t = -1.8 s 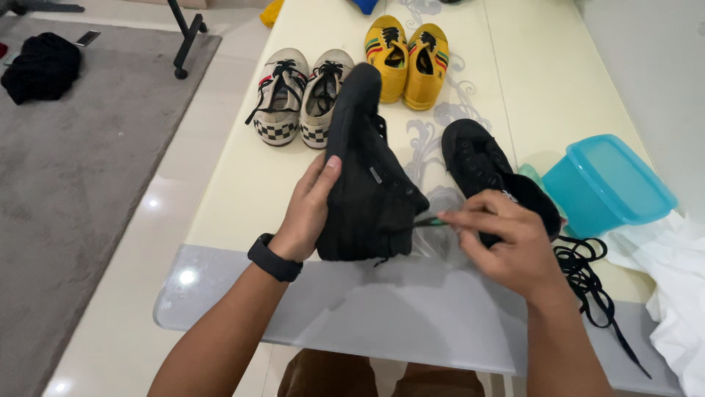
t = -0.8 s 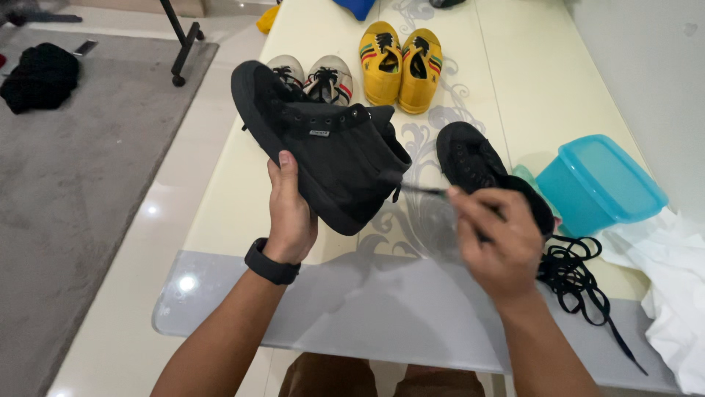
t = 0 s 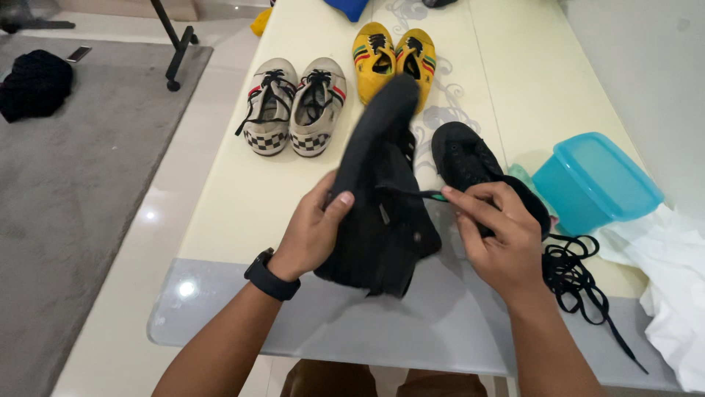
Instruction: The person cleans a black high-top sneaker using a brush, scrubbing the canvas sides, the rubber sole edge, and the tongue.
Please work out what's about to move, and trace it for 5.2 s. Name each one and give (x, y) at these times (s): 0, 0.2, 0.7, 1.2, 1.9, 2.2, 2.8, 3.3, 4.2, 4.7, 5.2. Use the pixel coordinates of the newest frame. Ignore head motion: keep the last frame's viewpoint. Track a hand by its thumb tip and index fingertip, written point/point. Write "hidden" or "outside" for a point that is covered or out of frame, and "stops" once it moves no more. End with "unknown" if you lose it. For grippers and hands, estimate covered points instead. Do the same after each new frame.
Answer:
black high-top sneaker: (378, 198) (391, 219) (391, 231) (393, 215) (392, 240) (380, 242) (358, 245) (371, 240) (377, 241) stops
black and green toothbrush: (437, 196) (453, 186) (472, 183) (517, 190) (491, 137) (436, 149) (479, 130) (490, 177) (409, 196) (425, 183) (420, 191)
left hand: (349, 193)/(359, 165) (363, 202)/(380, 181) (359, 208)/(387, 209) (358, 192)/(376, 203) (357, 246)/(352, 240) (384, 221)/(395, 176) (375, 185)/(362, 167) (368, 182)/(353, 173) (364, 179)/(366, 170) (364, 171)/(381, 176) (360, 173)/(374, 164)
right hand: (466, 210)/(446, 195) (478, 198)/(462, 184) (493, 198)/(480, 182) (494, 215)/(503, 180) (439, 153)/(447, 166) (410, 162)/(420, 165) (479, 179)/(467, 163) (505, 181)/(483, 182) (398, 206)/(401, 202) (421, 189)/(423, 185) (423, 197)/(420, 195)

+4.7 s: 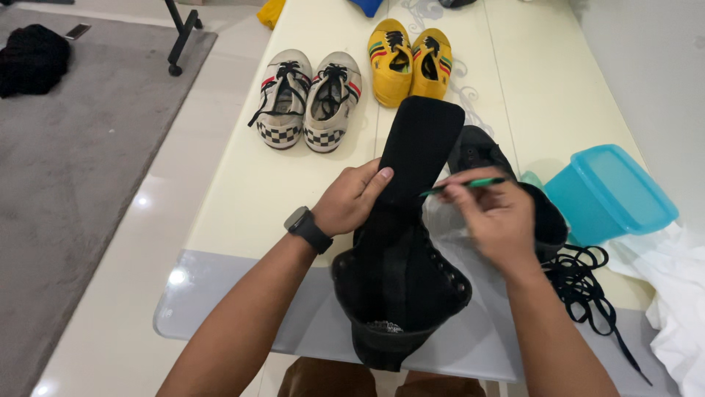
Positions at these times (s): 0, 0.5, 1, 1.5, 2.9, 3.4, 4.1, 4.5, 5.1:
black and green toothbrush: (454, 187) (448, 195) (466, 178) (447, 176) (471, 147) (456, 162) (442, 179) (436, 195) (449, 198)
left hand: (389, 172)/(404, 178) (384, 173)/(397, 164) (387, 187)/(408, 169) (391, 216)/(404, 180) (395, 193)/(402, 145) (396, 195)/(404, 145) (381, 183)/(402, 151) (384, 174)/(395, 146) (383, 173)/(392, 146)
right hand: (449, 193)/(452, 190) (450, 201)/(447, 199) (470, 180)/(468, 178) (459, 175)/(484, 165) (496, 172)/(474, 152) (477, 184)/(451, 164) (465, 201)/(435, 190) (460, 217)/(434, 205) (471, 208)/(442, 209)

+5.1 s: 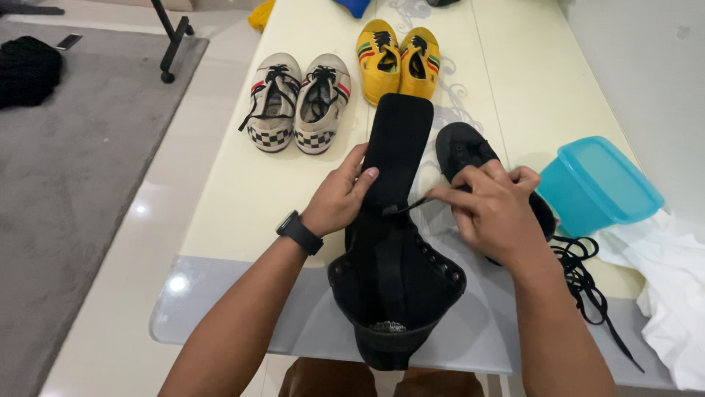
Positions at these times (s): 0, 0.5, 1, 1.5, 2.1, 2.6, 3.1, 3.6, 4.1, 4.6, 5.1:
black and green toothbrush: (437, 195) (450, 176) (462, 160) (474, 149) (450, 155) (428, 166) (442, 165) (450, 166) (454, 163) (471, 144) (444, 163)
left hand: (371, 173)/(380, 146) (376, 177)/(390, 149) (374, 183)/(389, 158) (372, 183)/(387, 157) (374, 185)/(390, 157) (372, 180)/(391, 156) (375, 173)/(392, 155) (380, 191)/(394, 165) (378, 195)/(388, 169) (382, 194)/(393, 171) (373, 185)/(392, 155)
right hand: (460, 204)/(431, 206) (472, 186)/(443, 182) (484, 172)/(464, 160) (492, 167)/(481, 150) (467, 168)/(451, 154) (449, 184)/(431, 170) (470, 184)/(441, 167) (473, 178)/(449, 169) (474, 180)/(454, 165) (489, 161)/(477, 143) (464, 182)/(448, 169)

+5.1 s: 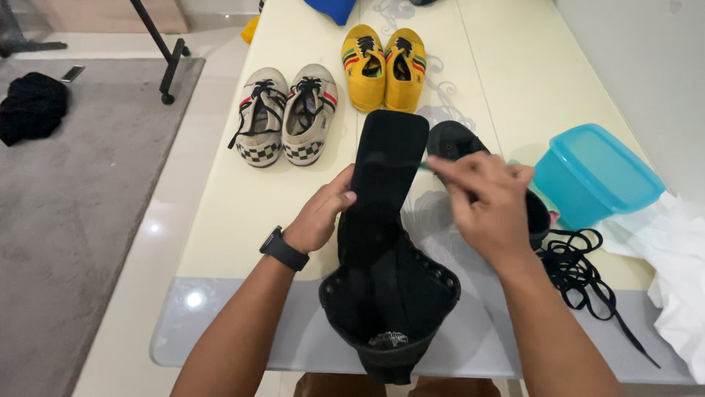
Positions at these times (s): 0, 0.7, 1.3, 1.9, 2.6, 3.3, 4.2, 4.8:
black and green toothbrush: (426, 167) (415, 206) (421, 201) (413, 195) (438, 167) (464, 146) (425, 162) (450, 163)
left hand: (358, 194)/(376, 161) (363, 190)/(374, 165) (357, 185)/(370, 162) (356, 185)/(369, 162) (356, 189)/(372, 165) (357, 191)/(372, 168) (361, 193)/(377, 179) (360, 188)/(375, 171)
right hand: (449, 184)/(430, 172) (434, 223)/(409, 222) (447, 217)/(418, 211) (446, 210)/(414, 203) (466, 181)/(438, 170) (483, 163)/(472, 147) (445, 177)/(424, 164) (468, 176)/(455, 169)

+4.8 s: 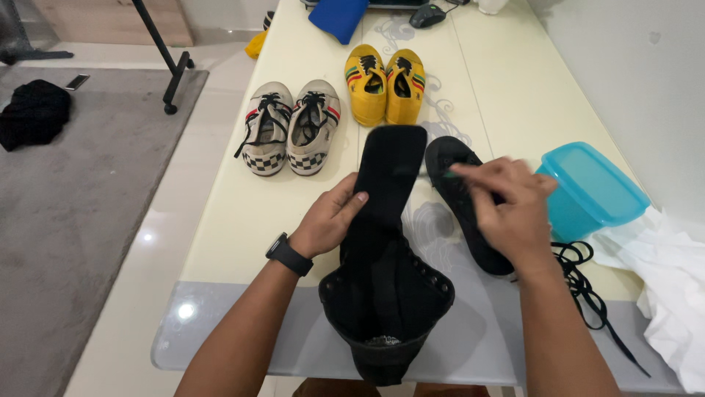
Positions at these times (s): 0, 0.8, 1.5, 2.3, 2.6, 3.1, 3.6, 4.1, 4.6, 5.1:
black and green toothbrush: (449, 174) (423, 216) (415, 203) (422, 209) (428, 206) (409, 200) (416, 192) (439, 174) (425, 176) (422, 177)
left hand: (364, 197)/(378, 181) (360, 195)/(370, 176) (359, 191)/(368, 164) (359, 194)/(370, 161) (358, 196)/(369, 163) (367, 227)/(378, 170) (374, 216)/(380, 172) (377, 217)/(384, 179) (372, 203)/(379, 182) (370, 213)/(377, 192)
right hand: (467, 187)/(454, 180) (447, 237)/(424, 230) (442, 221)/(411, 213) (442, 228)/(422, 220) (449, 225)/(427, 217) (438, 217)/(405, 205) (443, 210)/(413, 197) (471, 185)/(437, 174) (448, 194)/(427, 178) (446, 200)/(425, 179)

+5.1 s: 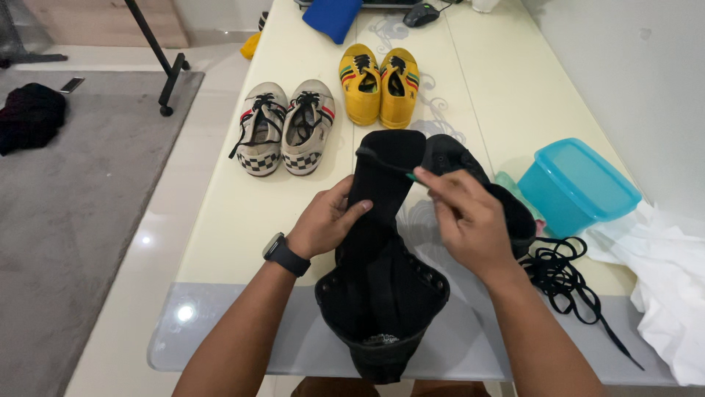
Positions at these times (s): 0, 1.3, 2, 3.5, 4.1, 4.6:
black and green toothbrush: (412, 175) (398, 214) (403, 207) (446, 164) (414, 163) (401, 197)
left hand: (363, 212)/(370, 191) (347, 188)/(359, 175) (351, 191)/(365, 175) (358, 208)/(367, 170) (357, 209)/(368, 171) (347, 211)/(371, 181)
right hand: (437, 198)/(414, 177) (411, 230)/(391, 228) (427, 229)/(396, 221) (471, 184)/(446, 168) (445, 188)/(424, 167) (427, 212)/(397, 203)

